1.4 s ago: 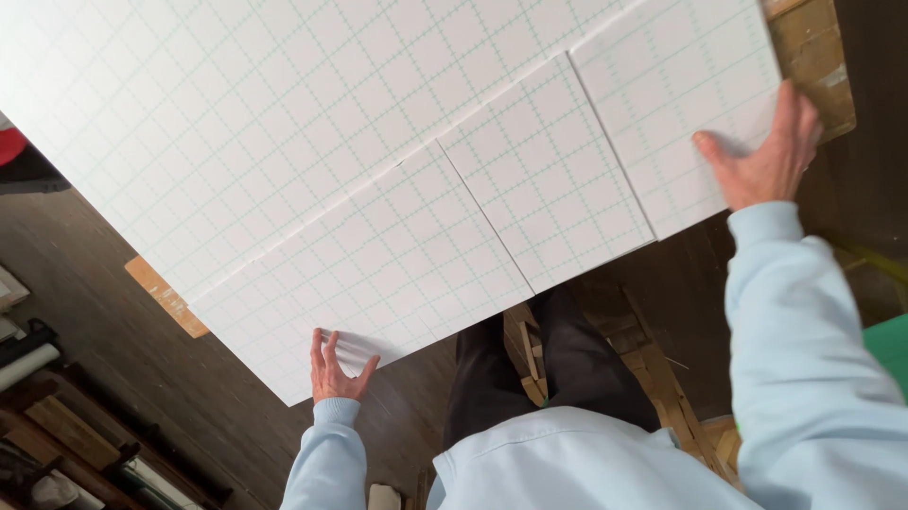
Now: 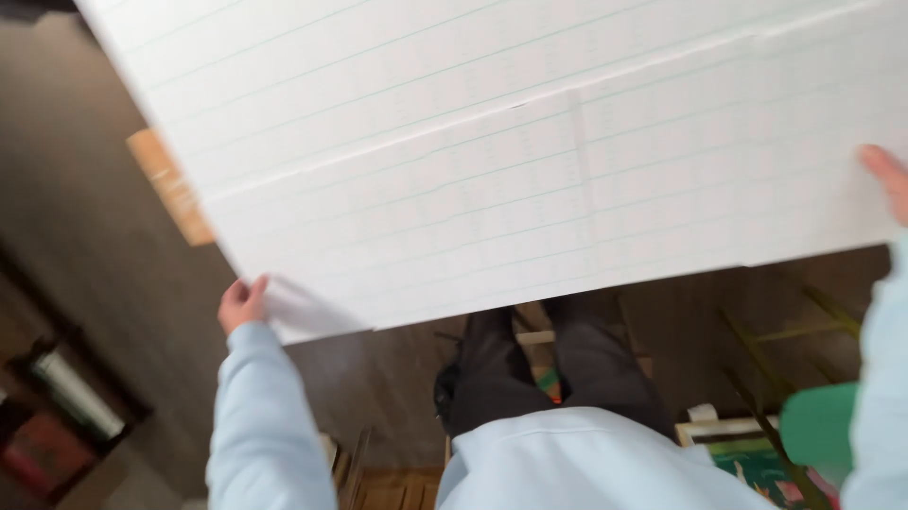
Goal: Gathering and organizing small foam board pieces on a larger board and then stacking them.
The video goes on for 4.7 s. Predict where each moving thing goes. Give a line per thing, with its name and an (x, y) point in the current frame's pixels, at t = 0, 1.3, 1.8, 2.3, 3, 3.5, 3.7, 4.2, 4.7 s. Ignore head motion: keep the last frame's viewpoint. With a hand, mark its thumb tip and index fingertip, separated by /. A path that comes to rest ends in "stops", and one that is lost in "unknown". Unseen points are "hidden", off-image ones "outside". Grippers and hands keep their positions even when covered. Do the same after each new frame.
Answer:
small gridded foam board piece: (284, 262) (277, 273) (277, 272) (353, 267) (416, 251) (370, 268) (450, 254) (495, 235) (449, 249)
small gridded foam board piece: (393, 234) (393, 234) (393, 234) (393, 234) (381, 254) (327, 282) (417, 259) hidden hidden
small gridded foam board piece: (664, 170) (664, 170) (664, 170) (664, 170) (661, 193) (663, 191) (604, 199) hidden hidden
small gridded foam board piece: (830, 142) (828, 151) (782, 162) (737, 173) (674, 191) (681, 195) (617, 204) hidden hidden
left hand: (263, 277)/(245, 280) (261, 287)/(237, 290) (245, 297)/(232, 296) (309, 302)/(300, 293) (372, 284)/(343, 275) (335, 305)/(332, 295) (392, 282)/(382, 268) (478, 257)/(437, 241) (429, 275)/(385, 256)
right hand: (861, 154)/(847, 151) (876, 156)/(904, 144) unknown

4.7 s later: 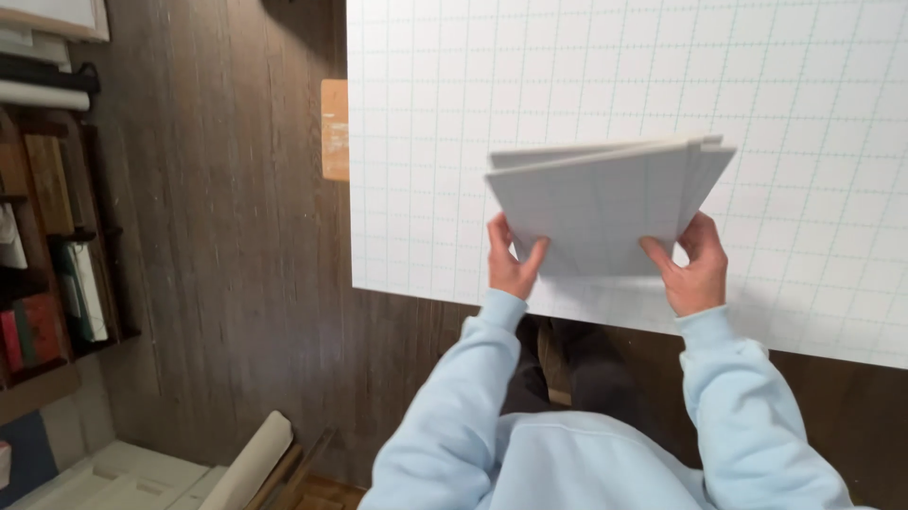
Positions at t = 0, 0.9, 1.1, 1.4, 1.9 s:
small gridded foam board piece: (596, 213) (538, 222) (375, 234) (210, 282) (63, 112)
left hand: (544, 245)/(512, 220) (461, 235)/(420, 198) (314, 255)/(288, 217) (142, 311)/(132, 280) (14, 134)/(5, 108)
right hand: (643, 244)/(671, 216) (556, 238)/(594, 204) (419, 260)/(447, 231) (262, 299)/(291, 269) (99, 128)/(136, 110)

